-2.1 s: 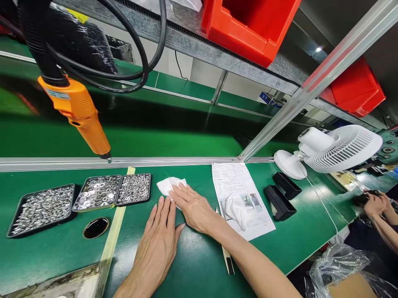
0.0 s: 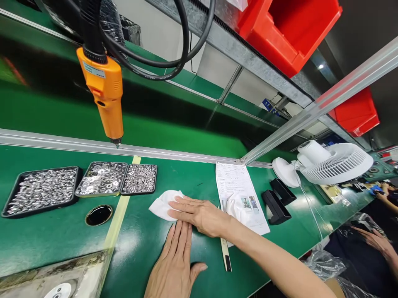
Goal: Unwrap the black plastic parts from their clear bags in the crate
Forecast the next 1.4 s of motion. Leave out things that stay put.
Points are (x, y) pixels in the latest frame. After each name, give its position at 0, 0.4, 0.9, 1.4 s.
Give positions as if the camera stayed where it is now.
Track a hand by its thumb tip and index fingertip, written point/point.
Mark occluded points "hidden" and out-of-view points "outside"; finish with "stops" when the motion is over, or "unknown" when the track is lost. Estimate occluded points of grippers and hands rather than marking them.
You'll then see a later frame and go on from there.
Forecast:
white wiping cloth: (166, 205) (189, 176) (198, 197) (203, 205)
left hand: (205, 259)/(192, 223) (205, 261)/(192, 226) (202, 248)/(189, 212) (205, 201)/(191, 178)
right hand: (196, 205)/(173, 201) (204, 200)/(185, 187) (212, 220)/(197, 199) (209, 238)/(200, 211)

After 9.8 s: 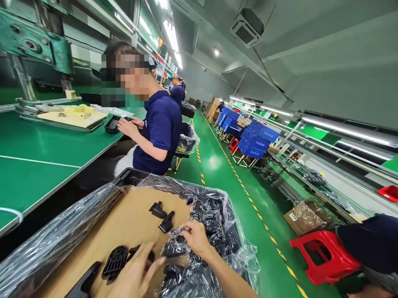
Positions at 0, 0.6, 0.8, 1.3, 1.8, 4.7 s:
wad of clear plastic bags: hidden (146, 233) (154, 253) (158, 241) (162, 273) hidden
right hand: (183, 234)/(179, 230) (177, 261)/(184, 235) (178, 256)/(179, 254) (174, 266)/(177, 263) (178, 261)/(173, 264) outside

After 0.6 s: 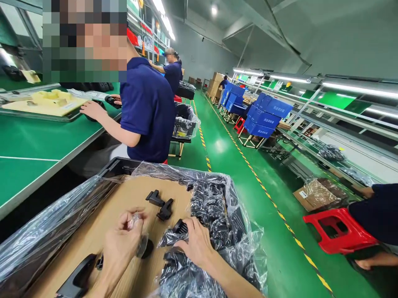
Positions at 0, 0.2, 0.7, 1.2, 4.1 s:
wad of clear plastic bags: (136, 225) (148, 243) (151, 233) (158, 263) hidden
left hand: (146, 217)/(138, 224) (153, 241)/(158, 229) (150, 225)/(154, 221) (150, 268)/(160, 258) unknown
right hand: (177, 247)/(182, 223) (177, 243)/(178, 241) (173, 254)/(175, 251) (176, 248)/(170, 253) outside

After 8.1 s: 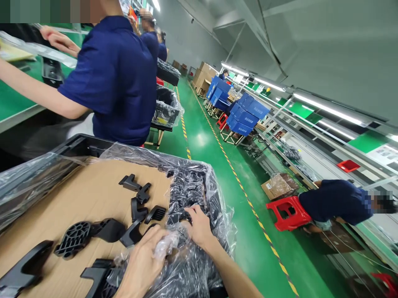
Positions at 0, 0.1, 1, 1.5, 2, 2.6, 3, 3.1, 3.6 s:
wad of clear plastic bags: (169, 244) (167, 242) (128, 249) (145, 243) (149, 234) (157, 229) (162, 220) (160, 226) hidden
black ribbed plastic elbow: hidden hidden (173, 245) (179, 237) stops
left hand: (166, 239)/(167, 244) (163, 237)/(161, 242) (150, 241)/(167, 228) (155, 233)/(160, 233) (148, 222)/(145, 226) (159, 227)/(171, 221) (158, 222)/(158, 225) (155, 223)/(156, 225) unknown
right hand: (185, 222)/(183, 211) (180, 224)/(175, 215) (174, 219)/(176, 221) (176, 212)/(177, 214) (179, 203)/(180, 205) (176, 202)/(178, 207) (181, 196)/(182, 199) (184, 193)/(183, 196) (179, 193)/(178, 195)

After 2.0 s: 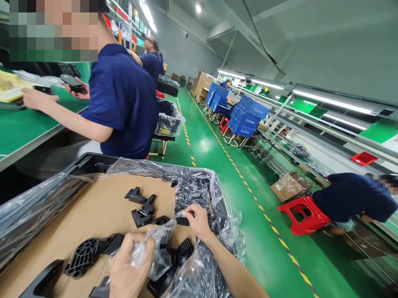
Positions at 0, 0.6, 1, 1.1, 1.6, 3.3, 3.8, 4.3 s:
wad of clear plastic bags: (152, 248) (162, 241) (167, 233) (165, 239) hidden hidden hidden (121, 222)
left hand: (152, 236)/(149, 241) (164, 240)/(176, 233) (163, 234)/(163, 237) (160, 236)/(161, 238) unknown
right hand: (184, 212)/(185, 215) (180, 212)/(183, 217) (185, 205)/(186, 209) (188, 202)/(188, 205) (182, 203)/(182, 205) (127, 194)/(126, 201) (166, 178)/(164, 177) (168, 166)/(168, 170)

